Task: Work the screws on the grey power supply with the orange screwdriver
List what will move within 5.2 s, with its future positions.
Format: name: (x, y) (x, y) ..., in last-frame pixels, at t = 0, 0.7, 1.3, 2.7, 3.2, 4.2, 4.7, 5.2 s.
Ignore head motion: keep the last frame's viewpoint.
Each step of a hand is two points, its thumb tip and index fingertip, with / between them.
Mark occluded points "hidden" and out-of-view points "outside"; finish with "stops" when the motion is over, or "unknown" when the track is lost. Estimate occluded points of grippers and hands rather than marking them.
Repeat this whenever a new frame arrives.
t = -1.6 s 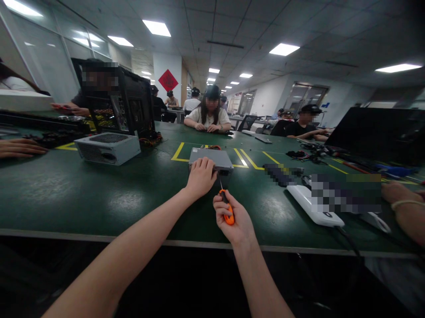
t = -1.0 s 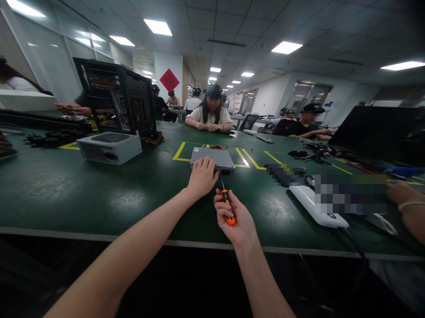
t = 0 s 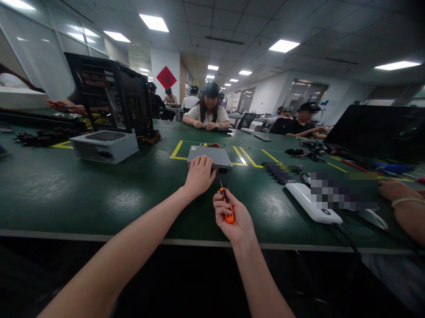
orange and black screwdriver: (225, 199) (224, 198) (223, 199) (223, 198) (223, 198) (238, 210) (237, 211) (273, 208)
left hand: (214, 170)/(213, 165) (215, 170)/(213, 165) (214, 171)/(213, 165) (214, 170)/(213, 165) (215, 170)/(213, 165) (212, 177)/(212, 178) (209, 188)/(209, 190) (225, 178)/(224, 177)
right hand: (224, 192)/(221, 191) (225, 192)/(222, 192) (223, 192)/(218, 190) (223, 192)/(218, 190) (224, 192)/(220, 191) (238, 203)/(237, 203) (236, 203)/(232, 203) (271, 217)/(270, 206)

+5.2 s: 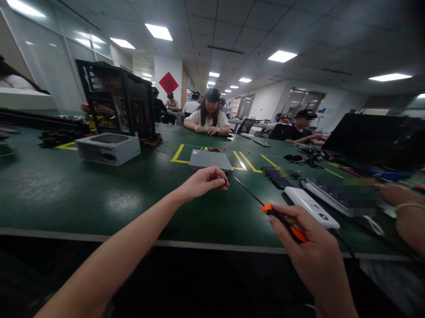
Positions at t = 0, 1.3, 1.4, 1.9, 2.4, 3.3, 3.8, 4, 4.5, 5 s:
orange and black screwdriver: (272, 211) (258, 223) (249, 219) (240, 222) (243, 205) (237, 202) (237, 205) (234, 205) stops
left hand: (226, 181)/(225, 181) (226, 188)/(224, 188) (226, 186)/(224, 187) (228, 181)/(225, 185) (225, 194)/(224, 194) (216, 175)/(219, 169) (210, 172)/(213, 167) (206, 172)/(210, 166) (211, 181)/(219, 178) (211, 181)/(217, 179)
right hand: (270, 220)/(269, 209) (255, 229)/(254, 221) (249, 224)/(247, 221) (239, 217)/(235, 219) (242, 203)/(239, 199) (236, 199)/(234, 196) (236, 200)/(235, 199) (234, 201)/(231, 200) stops

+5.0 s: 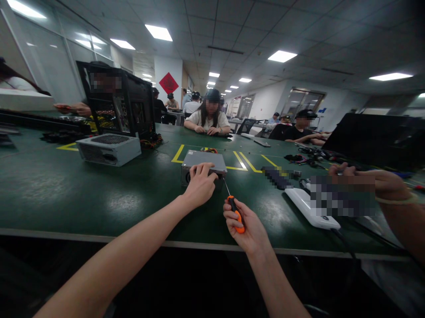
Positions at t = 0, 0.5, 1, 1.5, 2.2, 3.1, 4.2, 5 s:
left hand: (211, 181)/(217, 179) (214, 178)/(217, 176) (216, 180)/(219, 178) (218, 179)/(218, 179) (216, 178)/(218, 178) (215, 180)/(218, 170) (213, 181)/(218, 169) (210, 180)/(213, 168)

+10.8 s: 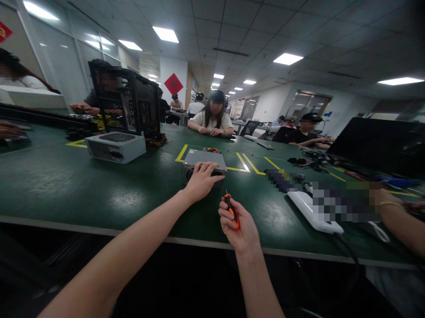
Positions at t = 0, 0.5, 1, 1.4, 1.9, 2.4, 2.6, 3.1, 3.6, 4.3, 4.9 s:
orange and black screwdriver: (229, 204) (229, 204) (230, 204) (230, 204) (228, 203) (225, 200) (225, 201) (228, 203) (225, 202) (228, 201) (234, 195)
left hand: (214, 179)/(225, 177) (210, 173)/(219, 171) (209, 173)/(214, 172) (210, 175)/(215, 174) (211, 175)/(216, 175) (210, 174)/(214, 174) (210, 174)/(214, 173) (212, 175)/(216, 172) (218, 174)/(222, 168) (218, 178)/(224, 172) (220, 180)/(225, 176)
right hand: (229, 201)/(228, 199) (230, 200)/(228, 198) (230, 201)/(229, 198) (230, 201)/(228, 199) (229, 199)/(227, 198) (226, 198)/(221, 195) (227, 197)/(222, 195) (229, 198)/(227, 196) (226, 197)/(223, 196) (228, 199)/(224, 196) (231, 202)/(240, 192)

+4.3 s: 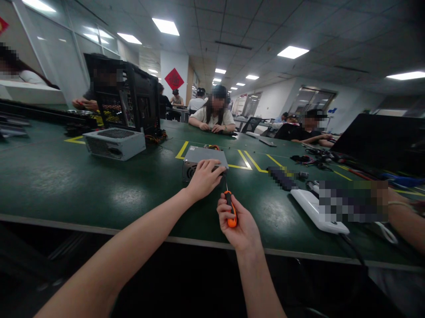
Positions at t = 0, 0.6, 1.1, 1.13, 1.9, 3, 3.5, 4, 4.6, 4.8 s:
orange and black screwdriver: (229, 201) (236, 195) (235, 197) (235, 197) (240, 194) (234, 194) (235, 197) (229, 198) (239, 192) (231, 195)
right hand: (229, 199)/(225, 195) (232, 202)/(243, 192) (232, 203)/(232, 198) (233, 203)/(233, 195) (238, 200)/(242, 192) (230, 202)/(232, 190) (232, 202)/(233, 189) (229, 204)/(229, 190) (236, 201)/(240, 192) (231, 203)/(230, 192)

